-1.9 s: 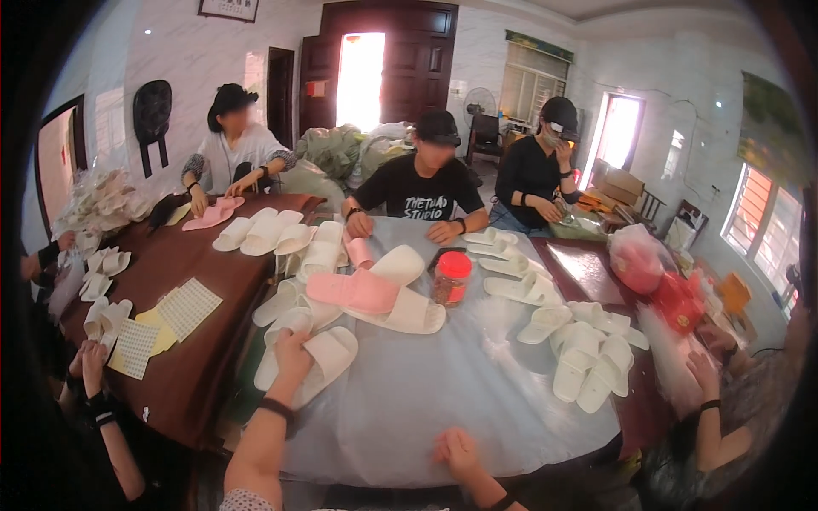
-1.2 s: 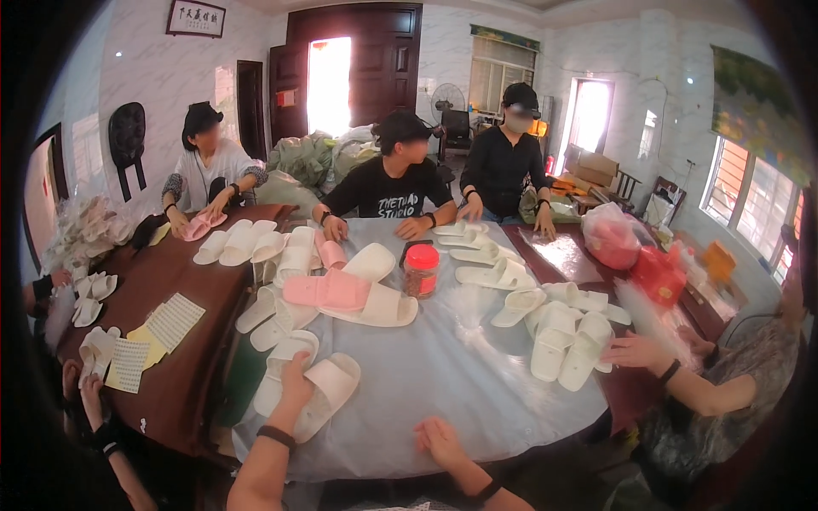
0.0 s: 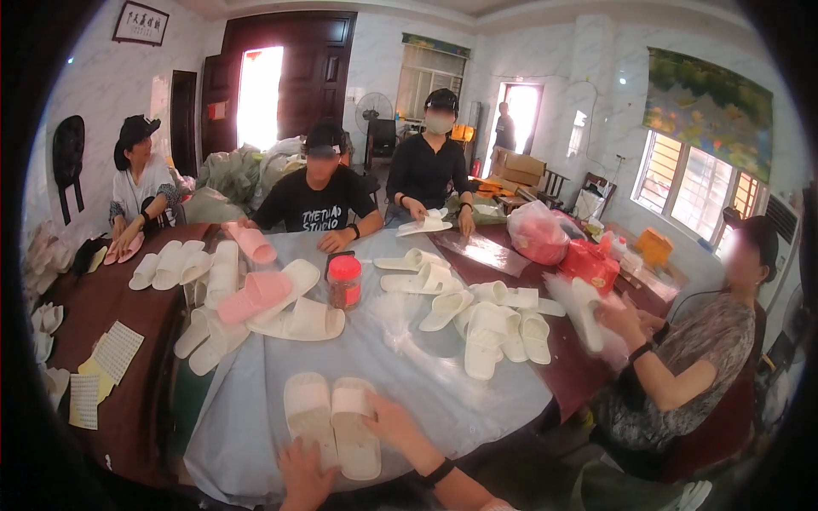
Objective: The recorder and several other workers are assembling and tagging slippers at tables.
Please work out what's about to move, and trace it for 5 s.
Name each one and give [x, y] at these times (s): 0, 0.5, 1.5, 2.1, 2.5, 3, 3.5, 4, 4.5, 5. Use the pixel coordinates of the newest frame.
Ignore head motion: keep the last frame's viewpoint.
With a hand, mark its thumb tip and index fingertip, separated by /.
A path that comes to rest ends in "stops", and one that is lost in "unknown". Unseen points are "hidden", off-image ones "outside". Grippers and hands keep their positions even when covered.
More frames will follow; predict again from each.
white slide slipper: [311, 419] [306, 429] [305, 438] [302, 441] [302, 441] [302, 441] [306, 443] [309, 446] stops
left hand: [335, 470]/[312, 447] [364, 492]/[351, 453] [339, 472]/[344, 468] [226, 443]/[232, 445] [259, 454]/[263, 457] [333, 469]/[329, 470] [280, 414]/[281, 418] [299, 398]/[296, 405] [305, 406]/[307, 406] [299, 403]/[297, 398]
right hand: [364, 418]/[370, 393] [363, 423]/[363, 399] [362, 473]/[358, 474] [427, 430]/[421, 437] [487, 392]/[479, 399] [359, 456]/[355, 452] [344, 461]/[346, 466] [318, 440]/[318, 446] [313, 438]/[309, 445] [309, 438]/[307, 443]

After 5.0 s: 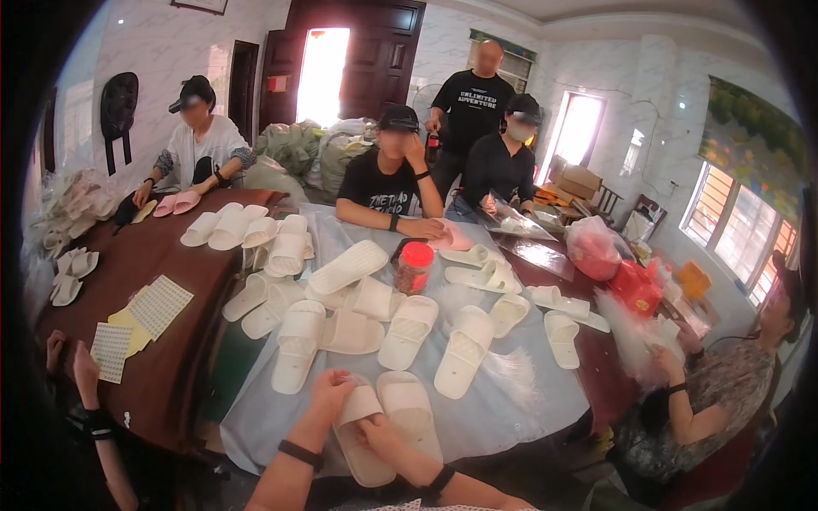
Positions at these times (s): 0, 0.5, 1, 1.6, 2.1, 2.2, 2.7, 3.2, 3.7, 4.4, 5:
white slide slipper: [362, 431] [372, 446] stops
white slide slipper: [409, 419] [407, 419] [415, 429] [415, 429] [420, 420] [421, 420] [421, 423] [420, 423] [419, 421] [419, 420] [422, 431]
left hand: [353, 381]/[351, 377] [357, 358]/[357, 355] [413, 400]/[395, 395] [408, 399]/[393, 397] [401, 391]/[399, 396] [402, 393]/[400, 395] [403, 398]/[406, 398] [399, 397]/[403, 396] [398, 398]/[404, 397] [391, 382]/[395, 381] [388, 399]/[390, 400]
right hand: [358, 418]/[354, 422] [413, 414]/[396, 424] [415, 428]/[407, 424] [416, 432]/[400, 436] [411, 422]/[404, 420] [409, 424]/[405, 417] [408, 424]/[408, 419] [405, 421]/[405, 414] [404, 421]/[404, 413] [405, 425]/[404, 417] [424, 423]/[416, 419]

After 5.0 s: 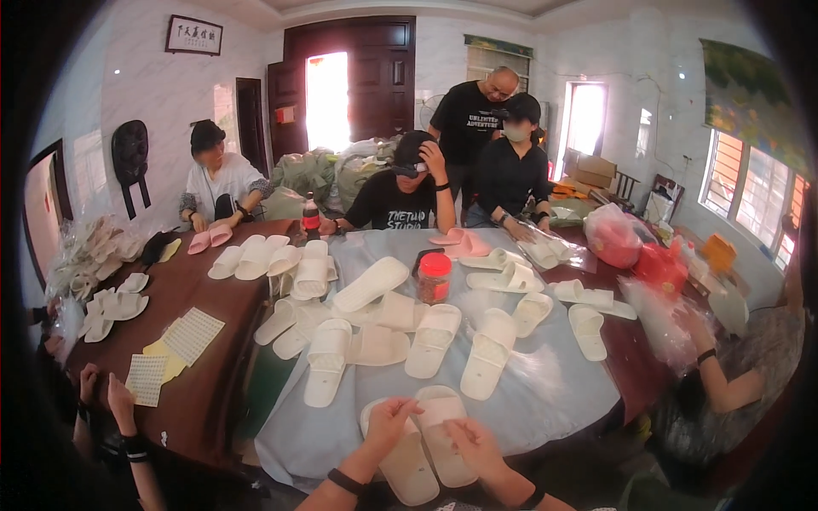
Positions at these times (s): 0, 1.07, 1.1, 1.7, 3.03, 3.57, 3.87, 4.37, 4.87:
left hand: [412, 406]/[415, 407] [415, 401]/[414, 392] [414, 401]/[411, 389] [408, 401]/[410, 405] [414, 409]/[414, 409] [407, 405]/[408, 407] [398, 399]/[399, 402] [408, 401]/[407, 404] [409, 404]/[408, 405]
right hand: [447, 426]/[440, 423] [414, 400]/[413, 400] [414, 401]/[412, 401] [426, 394]/[423, 392] [413, 397]/[415, 397] [419, 398]/[419, 398] [418, 407]/[420, 398] [423, 403]/[433, 399] [428, 400]/[444, 400]

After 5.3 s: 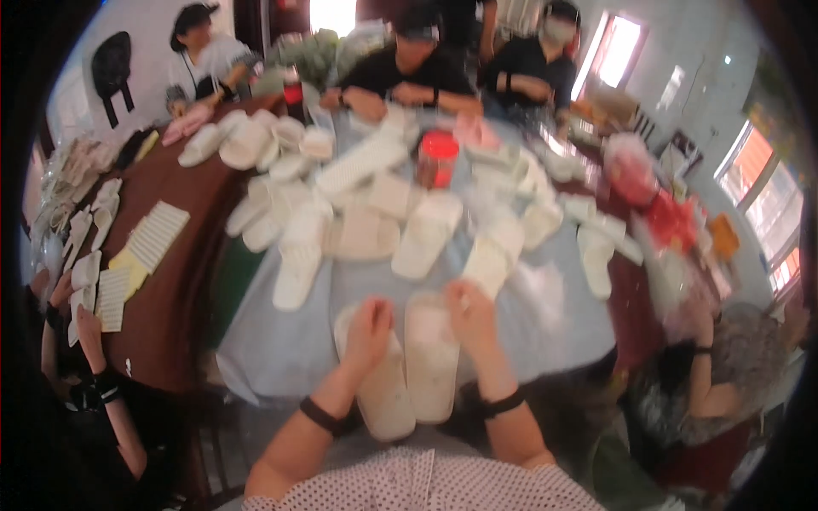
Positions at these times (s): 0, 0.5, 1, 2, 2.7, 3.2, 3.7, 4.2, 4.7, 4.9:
left hand: [388, 309]/[388, 312] [390, 312]/[389, 313] [381, 303]/[384, 307] [383, 303]/[386, 305] [405, 313]/[402, 311] [421, 304]/[416, 303] [404, 300]/[407, 300] [396, 304]/[398, 303] stops
right hand: [446, 295]/[451, 290] [445, 301]/[449, 300] [432, 305]/[439, 303] [421, 373]/[435, 366] [417, 369]/[425, 367] [412, 372]/[417, 365] [412, 322]/[414, 295] [414, 312]/[412, 305] [415, 310]/[415, 301] [421, 308]/[422, 300]

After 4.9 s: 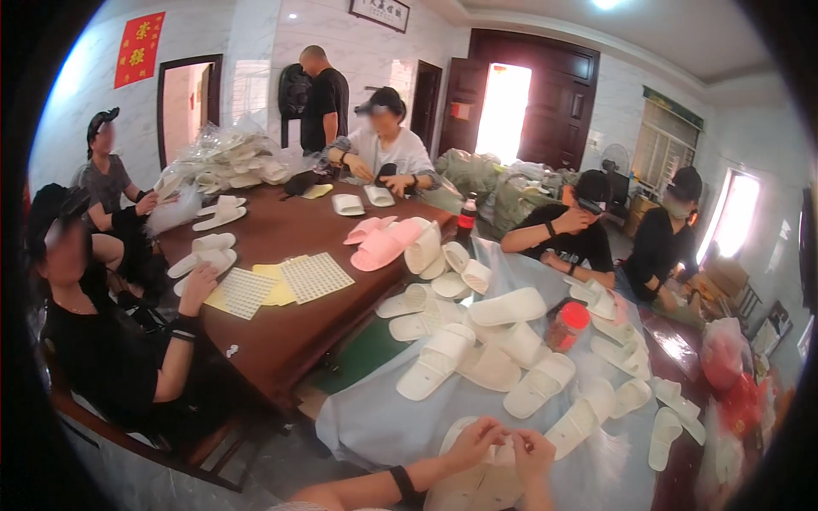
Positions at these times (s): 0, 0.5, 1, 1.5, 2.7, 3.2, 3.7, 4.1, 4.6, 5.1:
white slide slipper: [500, 482] [500, 482] [500, 482] [503, 482] [502, 489] [509, 486] [519, 481] [518, 479] [511, 480] [488, 485]
left hand: [500, 429]/[503, 430] [482, 425]/[486, 423] [479, 412]/[482, 417] [486, 421]/[486, 425] [513, 444]/[511, 441] [513, 442]/[511, 437] [516, 446]/[514, 443] [514, 447]/[512, 443] [503, 426]/[502, 425] [486, 408]/[486, 410]
right hand: [516, 438]/[519, 432] [535, 435]/[535, 435] [538, 485]/[540, 480] [501, 496]/[508, 493] [532, 489]/[536, 491] [531, 494]/[530, 495] [500, 474]/[501, 473] [507, 471]/[511, 465] [504, 474]/[506, 469] outside

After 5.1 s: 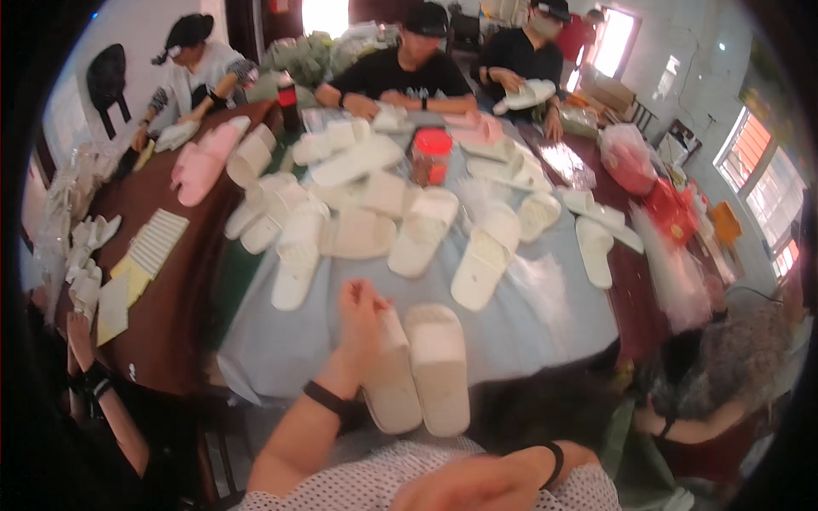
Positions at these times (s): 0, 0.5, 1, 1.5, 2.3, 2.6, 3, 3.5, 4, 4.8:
left hand: [369, 282]/[371, 284] [375, 298]/[374, 300] [375, 275]/[374, 276] [387, 305]/[386, 304] [392, 311]/[392, 311] [391, 310]/[390, 311] [394, 308]/[393, 309] [393, 307]/[393, 308] [393, 310]/[393, 310] [397, 311]/[399, 311]
right hand: [446, 510]/outside [415, 396]/[415, 389] [385, 293]/[385, 284] [408, 299]/[410, 299] stops

